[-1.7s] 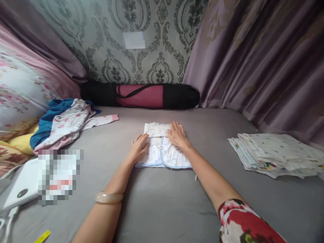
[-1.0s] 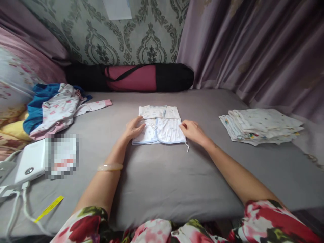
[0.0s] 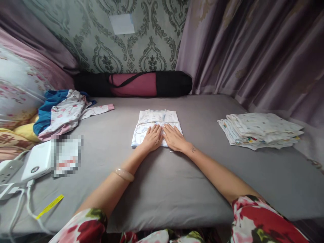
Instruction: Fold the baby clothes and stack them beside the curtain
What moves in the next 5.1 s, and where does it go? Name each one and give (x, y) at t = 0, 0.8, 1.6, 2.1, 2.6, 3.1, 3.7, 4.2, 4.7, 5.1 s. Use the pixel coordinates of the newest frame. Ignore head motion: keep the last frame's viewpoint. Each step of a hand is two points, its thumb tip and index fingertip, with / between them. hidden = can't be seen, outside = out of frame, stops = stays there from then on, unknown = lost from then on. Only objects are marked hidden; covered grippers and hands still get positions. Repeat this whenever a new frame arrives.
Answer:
white baby top with blue trim: (158, 128) (158, 127) (158, 127) (158, 125) (158, 117) stops
left hand: (162, 136)/(163, 128) (135, 147)/(138, 142) (134, 143)/(138, 141) (134, 137)/(137, 136) (135, 119)/(137, 117) (141, 112)/(142, 111) (141, 111)/(141, 114) (150, 113)/(150, 110) (156, 118)/(156, 113) (155, 118)/(155, 114)
right hand: (165, 135)/(162, 128) (184, 146)/(177, 141) (186, 143)/(178, 141) (184, 137)/(176, 135) (180, 119)/(178, 117) (177, 112)/(176, 111) (177, 112)/(177, 113) (172, 113)/(170, 108) (159, 118)/(156, 112) (159, 117)/(158, 112)

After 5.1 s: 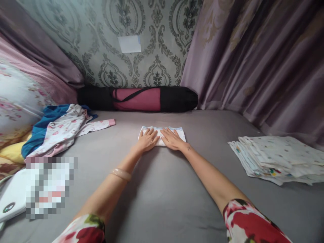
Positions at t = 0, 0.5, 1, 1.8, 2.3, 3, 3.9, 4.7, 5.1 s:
left hand: (158, 138)/(158, 132) (148, 139)/(148, 133) (145, 137)/(145, 133) (144, 136)/(145, 132) (142, 136)/(143, 132) (137, 132)/(140, 131) (148, 138)/(148, 133) (155, 138)/(156, 136) (158, 136)/(157, 130)
right hand: (163, 138)/(161, 131) (168, 136)/(168, 130) (173, 137)/(175, 130) (158, 135)/(160, 129) (150, 136)/(152, 129) (139, 135)/(142, 128) (154, 138)/(155, 131) (166, 134)/(168, 128) (168, 136)/(169, 129)

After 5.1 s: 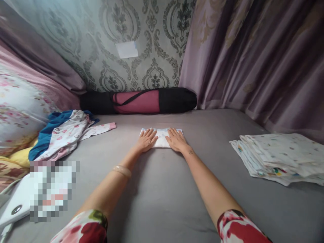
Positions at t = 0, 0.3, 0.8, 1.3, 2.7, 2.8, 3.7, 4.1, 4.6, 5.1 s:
white baby top with blue trim: (162, 138) (162, 138) (161, 139) (161, 136) (161, 163) (161, 162) (166, 159) (165, 160) (164, 161) (163, 161)
left hand: (156, 138)/(156, 132) (153, 134)/(151, 129) (147, 132)/(149, 130) (145, 127)/(144, 128) (150, 172)/(154, 166) (151, 172)/(153, 163) (141, 165)/(139, 158) (135, 162)/(137, 158) (134, 162)/(136, 155) (144, 169)/(146, 158)
right hand: (166, 137)/(168, 131) (170, 133)/(171, 128) (176, 132)/(173, 129) (178, 131)/(175, 129) (162, 169)/(156, 157) (157, 169)/(153, 156) (145, 162)/(145, 151) (138, 161)/(141, 149) (136, 157)/(138, 147) (158, 162)/(157, 150)

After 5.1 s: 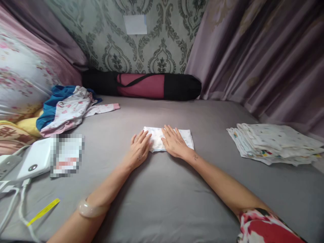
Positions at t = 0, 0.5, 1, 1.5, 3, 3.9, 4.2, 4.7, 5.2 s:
white baby top with blue trim: (167, 139) (167, 140) (168, 140) (168, 141) (168, 140) (169, 141) (169, 142) (174, 140) (276, 134)
right hand: (163, 139)/(162, 130) (167, 139)/(168, 129) (177, 138)/(179, 129) (179, 138)/(181, 130) (173, 137)/(174, 129) (195, 137)/(193, 139) (189, 139)/(193, 147) (192, 145)/(195, 147) (276, 138)/(276, 139)

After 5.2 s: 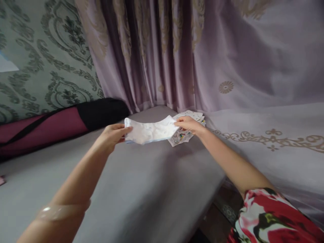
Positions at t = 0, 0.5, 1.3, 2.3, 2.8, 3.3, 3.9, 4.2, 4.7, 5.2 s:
white baby top with blue trim: (151, 132) (191, 109) (187, 111) (178, 115) (178, 116) (148, 131) stops
left hand: (139, 126)/(137, 128) (174, 115)/(171, 115) (180, 122)/(177, 125) (176, 128)/(178, 131) (156, 144)/(157, 145) (87, 173)/(90, 174) outside outside outside unknown
right hand: (175, 125)/(175, 126) (200, 109)/(198, 109) (199, 111)/(198, 110) (180, 112)/(181, 113) (169, 122)/(172, 121) unknown

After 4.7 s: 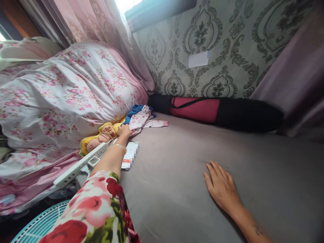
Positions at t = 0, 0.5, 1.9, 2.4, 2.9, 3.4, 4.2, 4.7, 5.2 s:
pink and white patterned baby shirt: (139, 119) hidden (199, 153) (216, 159) (216, 158) (218, 156) (212, 199) (213, 205) (213, 205)
right hand: (206, 174)/(206, 165) (207, 174)/(206, 165) (216, 168)/(221, 158) (237, 165)/(234, 161) (244, 163)/(240, 156) (263, 167)/(254, 155) (281, 208)/(291, 215) (244, 182)/(237, 183) (243, 186)/(243, 187)

